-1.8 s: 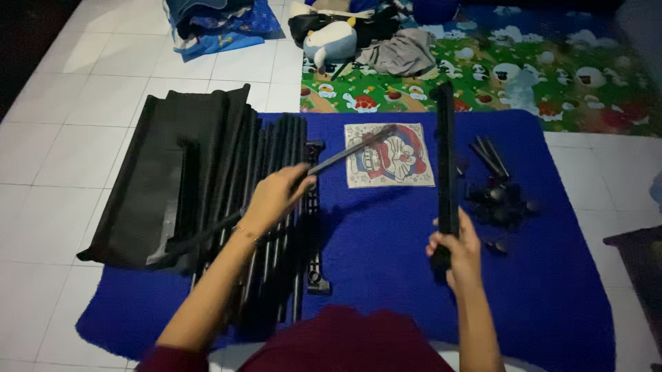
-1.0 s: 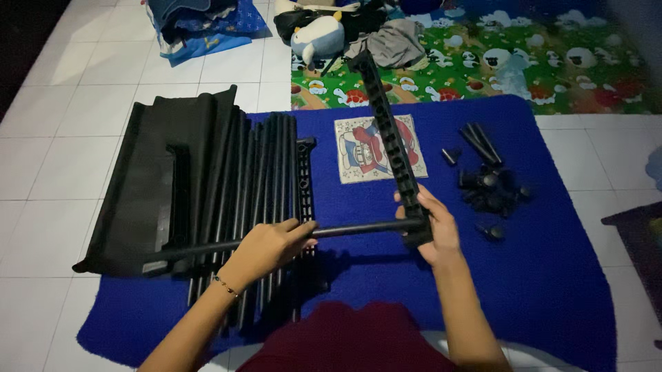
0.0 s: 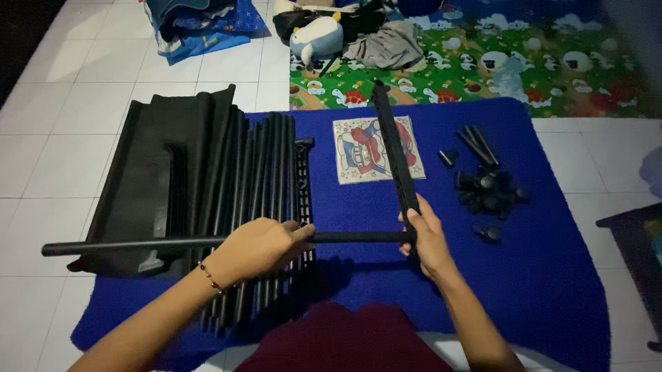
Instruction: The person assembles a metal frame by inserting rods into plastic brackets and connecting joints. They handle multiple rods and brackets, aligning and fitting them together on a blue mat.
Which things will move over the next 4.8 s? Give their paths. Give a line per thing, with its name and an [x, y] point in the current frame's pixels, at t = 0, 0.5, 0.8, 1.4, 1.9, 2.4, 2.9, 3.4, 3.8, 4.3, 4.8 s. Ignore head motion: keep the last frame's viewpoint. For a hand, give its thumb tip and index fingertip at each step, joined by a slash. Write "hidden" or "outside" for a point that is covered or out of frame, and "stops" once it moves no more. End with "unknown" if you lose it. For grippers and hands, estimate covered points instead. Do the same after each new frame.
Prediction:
black plastic side bracket: [397, 165] [403, 157] [401, 133] [394, 179] [390, 175] [402, 157] [389, 185] [397, 179] [413, 151] [461, 171] [443, 186]
long black metal rod: [230, 243] [244, 247] [247, 247] [219, 212] [226, 236] [242, 231] [219, 200] [234, 211] [230, 198] [318, 247] [341, 272]
long black metal rod: hidden hidden hidden hidden [280, 188] [289, 142] hidden hidden hidden hidden hidden
left hand: [308, 251]/[307, 233] [308, 252]/[310, 229] [304, 251]/[303, 241] [308, 238]/[307, 213] [310, 244]/[291, 232] [312, 241]/[296, 243] [322, 223]/[322, 214] [318, 229]/[320, 221] [332, 222]/[328, 216] [280, 256]/[266, 242] [240, 289]/[237, 278]
right hand: [411, 211]/[406, 194] [418, 202]/[413, 182] [409, 208]/[411, 177] [406, 209]/[398, 204] [399, 208]/[397, 215] [397, 215]/[396, 205] [396, 203]/[394, 212] [391, 215]/[392, 219] [396, 208]/[398, 202] [459, 230]/[456, 219] [450, 244]/[449, 238]

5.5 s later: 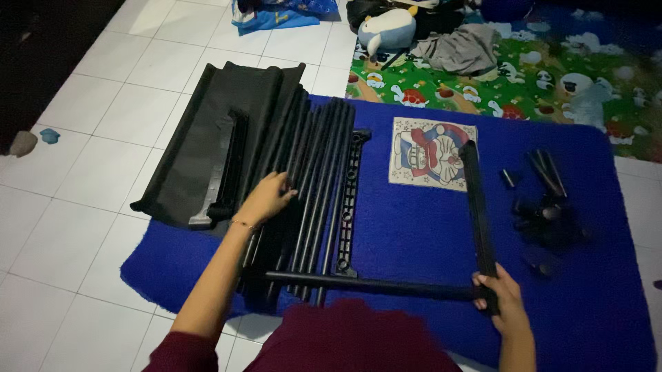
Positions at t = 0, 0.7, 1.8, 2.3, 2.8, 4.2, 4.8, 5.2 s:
black plastic side bracket: [480, 224] [495, 203] [523, 219] [510, 218] [600, 207] [391, 176] [372, 162] [375, 186]
long black metal rod: [367, 285] [370, 268] [351, 180] [345, 180] [381, 205] [651, 165] [589, 190] [571, 211]
long black metal rod: hidden hidden [333, 177] [334, 179] [209, 86] [298, 99] [347, 135] [380, 170]
left hand: [294, 193]/[288, 183] [309, 127]/[302, 136] [309, 147]/[320, 149] [314, 154]/[326, 155] [235, 102]/[240, 97] [307, 118]/[322, 120] [372, 145]/[368, 134] [402, 185]/[379, 155]
right hand: [480, 276]/[480, 273] [483, 259]/[483, 252] [460, 255]/[472, 248] [449, 255]/[459, 247] [537, 268]/[548, 255] [493, 198]/[445, 189] [382, 222]/[379, 188] [400, 181]/[388, 184]

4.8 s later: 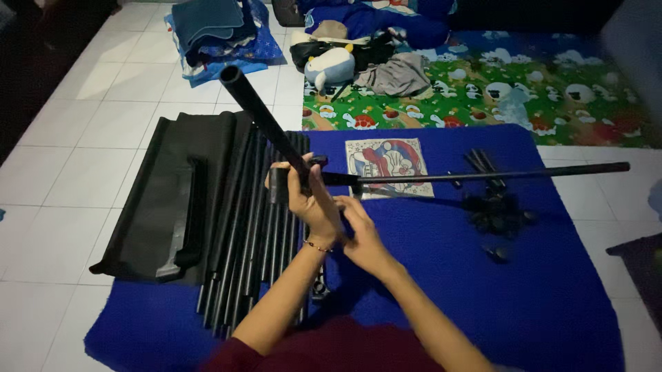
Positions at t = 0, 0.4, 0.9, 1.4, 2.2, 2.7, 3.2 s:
black plastic side bracket: [319, 180] [325, 201] [353, 235] [334, 249] [297, 191] [305, 186] [317, 183]
long black metal rod: [491, 175] [483, 194] [468, 192] [466, 217] [431, 85] [431, 90] [454, 120]
long black metal rod: [295, 160] [331, 188] [342, 187] [318, 209] [458, 268] [448, 294] [459, 271]
left hand: [315, 165]/[312, 157] [348, 197]/[324, 173] [347, 272]/[356, 277] [322, 250]/[319, 229] [295, 209]/[305, 204] [301, 200]/[312, 199] [319, 202]/[326, 197]
right hand: [341, 235]/[333, 203] [351, 195]/[342, 199] [368, 213]/[361, 194] [347, 228]/[338, 214] [447, 273]/[439, 246] [421, 293]/[411, 265] [417, 278]/[377, 252]

